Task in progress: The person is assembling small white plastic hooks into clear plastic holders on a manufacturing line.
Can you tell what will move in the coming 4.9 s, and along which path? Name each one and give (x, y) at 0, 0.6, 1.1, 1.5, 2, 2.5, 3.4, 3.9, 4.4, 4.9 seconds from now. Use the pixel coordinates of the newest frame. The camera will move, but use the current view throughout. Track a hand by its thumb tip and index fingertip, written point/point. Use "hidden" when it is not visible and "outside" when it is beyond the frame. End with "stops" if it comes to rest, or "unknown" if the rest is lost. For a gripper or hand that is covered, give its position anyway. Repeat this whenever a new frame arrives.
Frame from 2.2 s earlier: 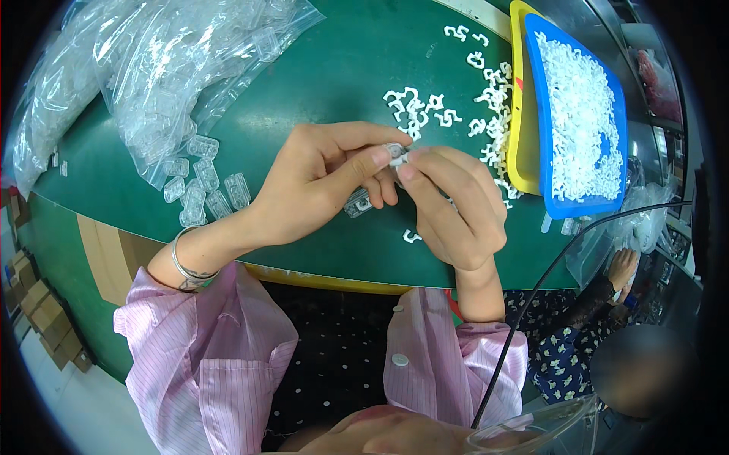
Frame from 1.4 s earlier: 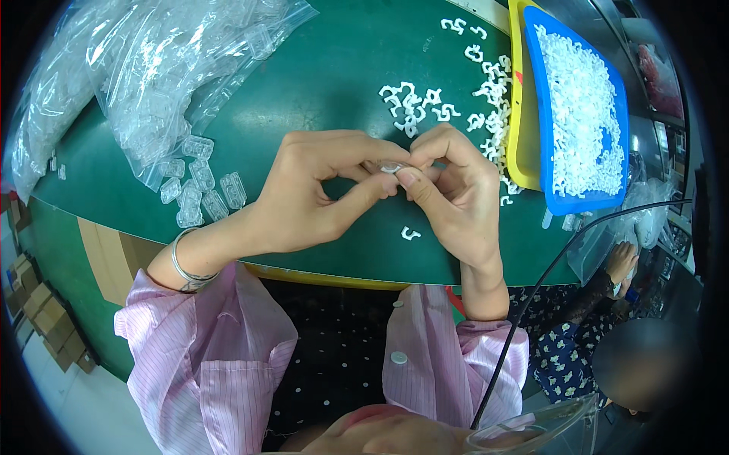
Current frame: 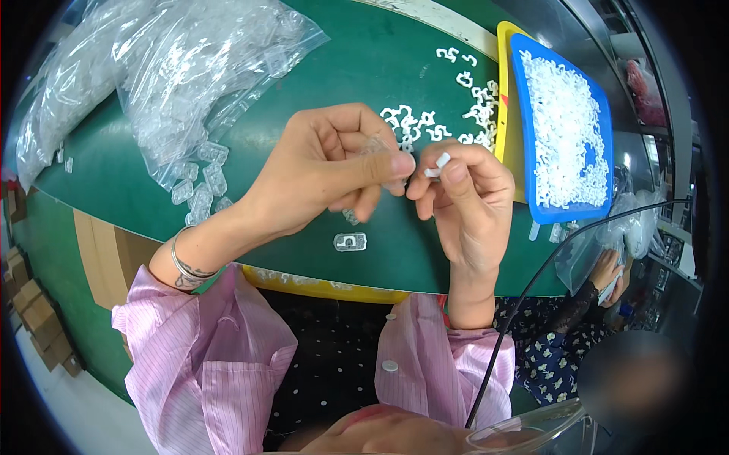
clear plastic holder: (382, 154) (400, 156) (394, 162) (394, 159) (383, 187) (329, 213) stops
clear plastic holder: hidden hidden hidden hidden hidden hidden (357, 131) (353, 131) (376, 149) (390, 160)
small white plastic hook: (437, 166) (410, 159) (397, 164) (392, 159) (385, 188) (328, 211) stops
small white plastic hook: hidden hidden hidden hidden hidden hidden (425, 128) (398, 116) (416, 152) (389, 163)
left hand: (396, 167)/(393, 162) (396, 170)/(413, 139) (397, 175)/(406, 142) (388, 158)/(401, 132) (390, 198)/(402, 169) (242, 174)/(242, 145) (371, 142)/(382, 129) (340, 98)/(367, 118) (364, 123)/(384, 134) (379, 153)/(398, 153)
right hand: (453, 159)/(433, 151) (426, 161)/(417, 146) (401, 165)/(411, 163) (399, 161)/(409, 156) (403, 186)/(406, 185) (418, 131)/(411, 113) (424, 128)/(423, 121) (407, 124)/(411, 117) (420, 150)/(422, 143) (400, 166)/(401, 159)

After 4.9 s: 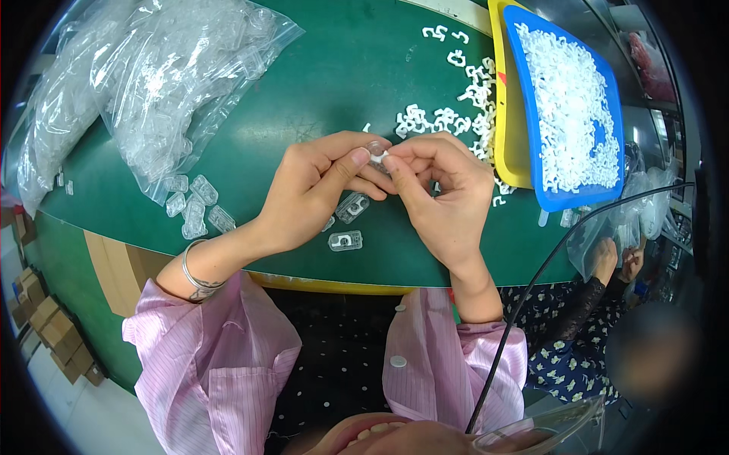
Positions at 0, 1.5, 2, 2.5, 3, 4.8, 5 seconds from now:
clear plastic holder: (377, 156) (360, 223) stops
clear plastic holder: hidden hidden hidden (370, 149) (365, 156) (340, 205) (340, 205)
clear plastic holder: hidden hidden hidden hidden hidden (198, 206) (217, 186)
small white plastic hook: (379, 158) (362, 221) stops
small white plastic hook: hidden (400, 139) (399, 158) (391, 164) (386, 173) (341, 203) (341, 203)
small white plastic hook: hidden hidden hidden hidden hidden (416, 89) (440, 90)
left hand: (364, 150)/(387, 146) (220, 172)/(217, 149) (228, 173)/(221, 155) (373, 159)/(403, 118) (362, 165)/(378, 148) (201, 219)/(190, 200) (225, 191)/(217, 160)
right hand: (390, 161)/(390, 153) (401, 146)/(402, 125) (398, 165)/(394, 141) (402, 161)/(394, 141) (399, 172)/(397, 160) (424, 101)/(415, 87) (445, 87)/(439, 79)

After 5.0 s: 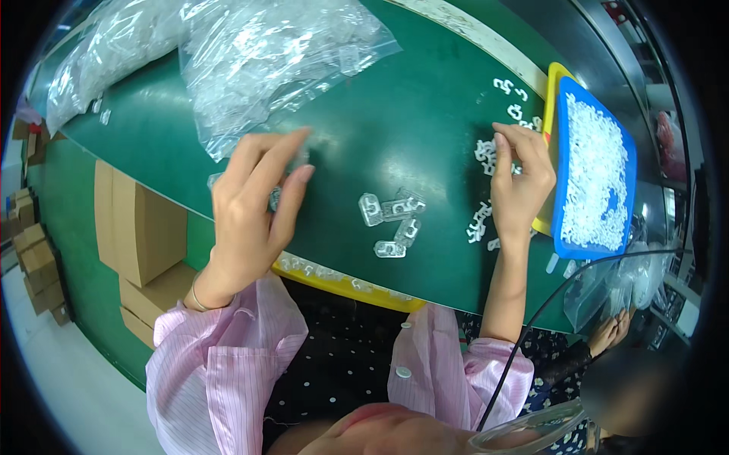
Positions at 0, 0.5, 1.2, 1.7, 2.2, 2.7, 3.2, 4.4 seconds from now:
clear plastic holder: (296, 158) (435, 149) (432, 176) (419, 134) (446, 175) (448, 187) (402, 184) hidden
small white plastic hook: (499, 135) (493, 156) (448, 174) (484, 166) (462, 187) (452, 186) hidden hidden
small white plastic hook: hidden hidden hidden (457, 155) (457, 155) (457, 155) (457, 155) (490, 185)
left hand: (303, 166)/(305, 134) (432, 153)/(447, 123) (442, 183)/(444, 168) (415, 139)/(432, 121) (426, 170)/(447, 158) (437, 188)/(450, 176) (407, 194)/(416, 183) (434, 175)/(457, 170)
right hand: (504, 134)/(501, 127) (494, 159)/(498, 150) (456, 179)/(453, 173) (486, 165)/(481, 153) (462, 193)/(465, 177) (457, 186)/(467, 179) (469, 175)/(475, 155) (484, 192)/(486, 174)

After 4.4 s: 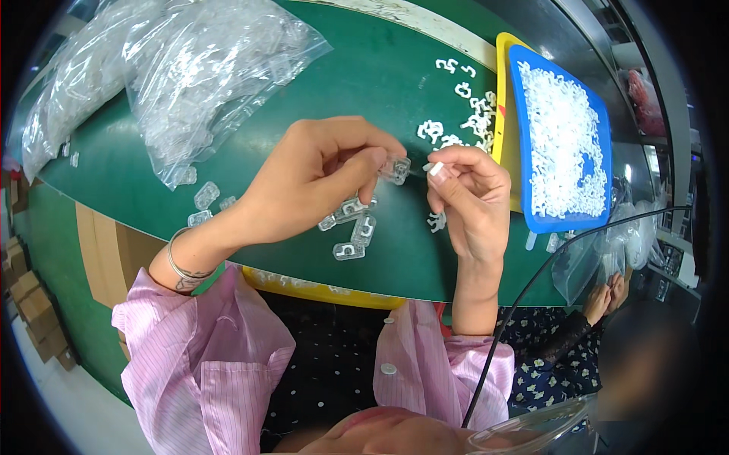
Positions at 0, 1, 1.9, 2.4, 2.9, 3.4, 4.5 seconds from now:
clear plastic holder: (394, 169) (396, 181) (324, 174) (324, 174) hidden hidden hidden
clear plastic holder: hidden hidden hidden (294, 172) (399, 162) (392, 175) (379, 185)
small white plastic hook: (434, 168) (398, 183) (326, 173) (326, 173) hidden hidden hidden
small white plastic hook: hidden hidden (434, 132) (438, 141) (422, 172) (392, 174) hidden
left hand: (375, 168)/(400, 159) (385, 184)/(399, 174) (254, 206)/(258, 182) (277, 182)/(294, 145) (379, 160)/(398, 145) (377, 176)/(399, 160) (382, 194)/(383, 179)
right hand: (433, 177)/(432, 158) (397, 190)/(407, 176) (439, 134)/(437, 124) (446, 134)/(440, 129) (431, 181)/(427, 168) (405, 176)/(406, 171) (464, 137)/(463, 126)

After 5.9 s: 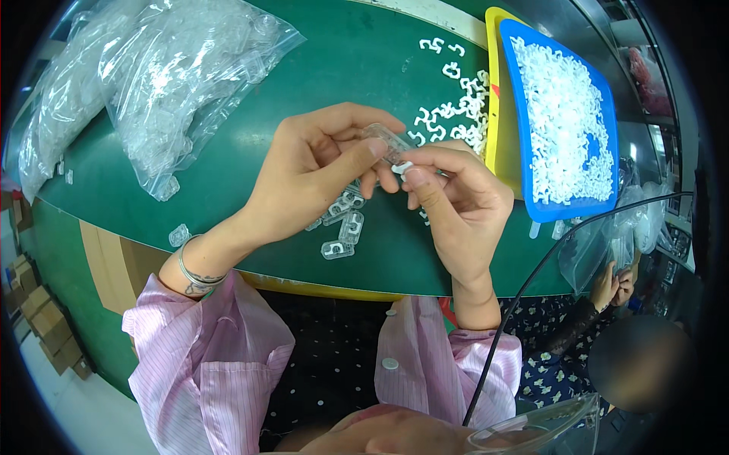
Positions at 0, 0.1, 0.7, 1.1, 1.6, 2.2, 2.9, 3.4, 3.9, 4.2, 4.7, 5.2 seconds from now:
clear plastic holder: (387, 142) (386, 145) (369, 139) (383, 143) (388, 161) (381, 183) (325, 212) stops
clear plastic holder: (179, 235) (179, 235) (179, 235) (179, 235) (179, 235) (179, 235) (182, 232) (331, 165) (379, 150) (382, 146) (390, 167) (392, 175)
small white plastic hook: (402, 168) (397, 167) (418, 152) (424, 149) (391, 167) (384, 182) (327, 212) stops
small white plastic hook: hidden hidden hidden hidden hidden hidden (427, 110) (396, 166) (391, 182) (409, 162) (392, 167) (399, 169)
left hand: (381, 145)/(400, 129) (380, 148)/(396, 127) (370, 137)/(383, 110) (378, 150)/(397, 139) (378, 150)/(398, 151) (379, 199)/(393, 171) (180, 247)/(174, 230) (327, 160)/(355, 145) (370, 130)/(370, 130) (377, 151)/(391, 119) (382, 179)/(398, 151) (380, 166)/(394, 155)
right hand: (410, 175)/(408, 156) (407, 169)/(404, 151) (427, 151)/(416, 141) (435, 149)/(421, 135) (402, 171)/(405, 161) (402, 167)/(404, 173) (437, 108)/(438, 103) (403, 167)/(397, 152) (404, 180)/(397, 166) (414, 167)/(412, 150) (402, 174)/(407, 167) (394, 178)/(399, 164)

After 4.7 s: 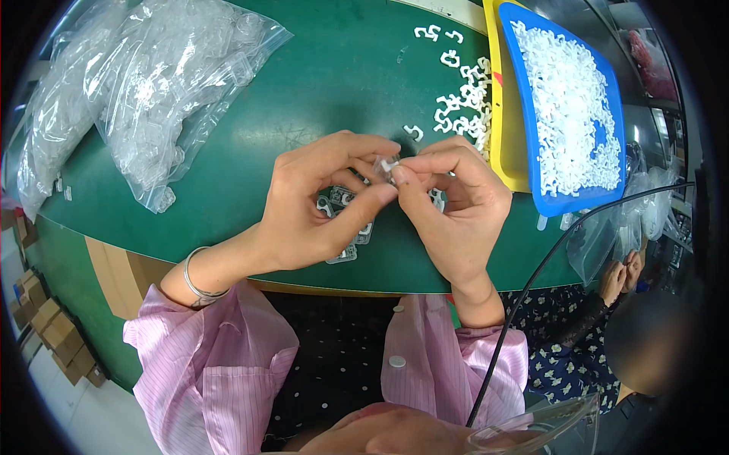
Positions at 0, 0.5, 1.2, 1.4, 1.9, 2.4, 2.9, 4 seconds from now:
clear bag of plastic holders: (177, 85) (177, 85) (177, 85) (177, 85) (177, 85) (173, 72) (176, 65) (173, 45)
clear plastic holder: (387, 169) (390, 177) (377, 169) (377, 186) (313, 206) (297, 195) hidden hidden
small white plastic hook: (390, 167) (397, 169) (383, 170) (382, 182) (337, 188) (297, 194) hidden hidden
left hand: (379, 181)/(395, 151) (376, 168)/(392, 155) (377, 168)/(386, 156) (374, 174)/(381, 162) (313, 202)/(308, 194) (156, 80)/(139, 60) (112, 19)/(102, 11) unknown
right hand: (401, 174)/(406, 167) (392, 179)/(397, 164) (385, 173)/(392, 161) (381, 178)/(385, 165) (448, 130)/(446, 100) (361, 137)/(337, 111) (193, 89)/(187, 67) unknown

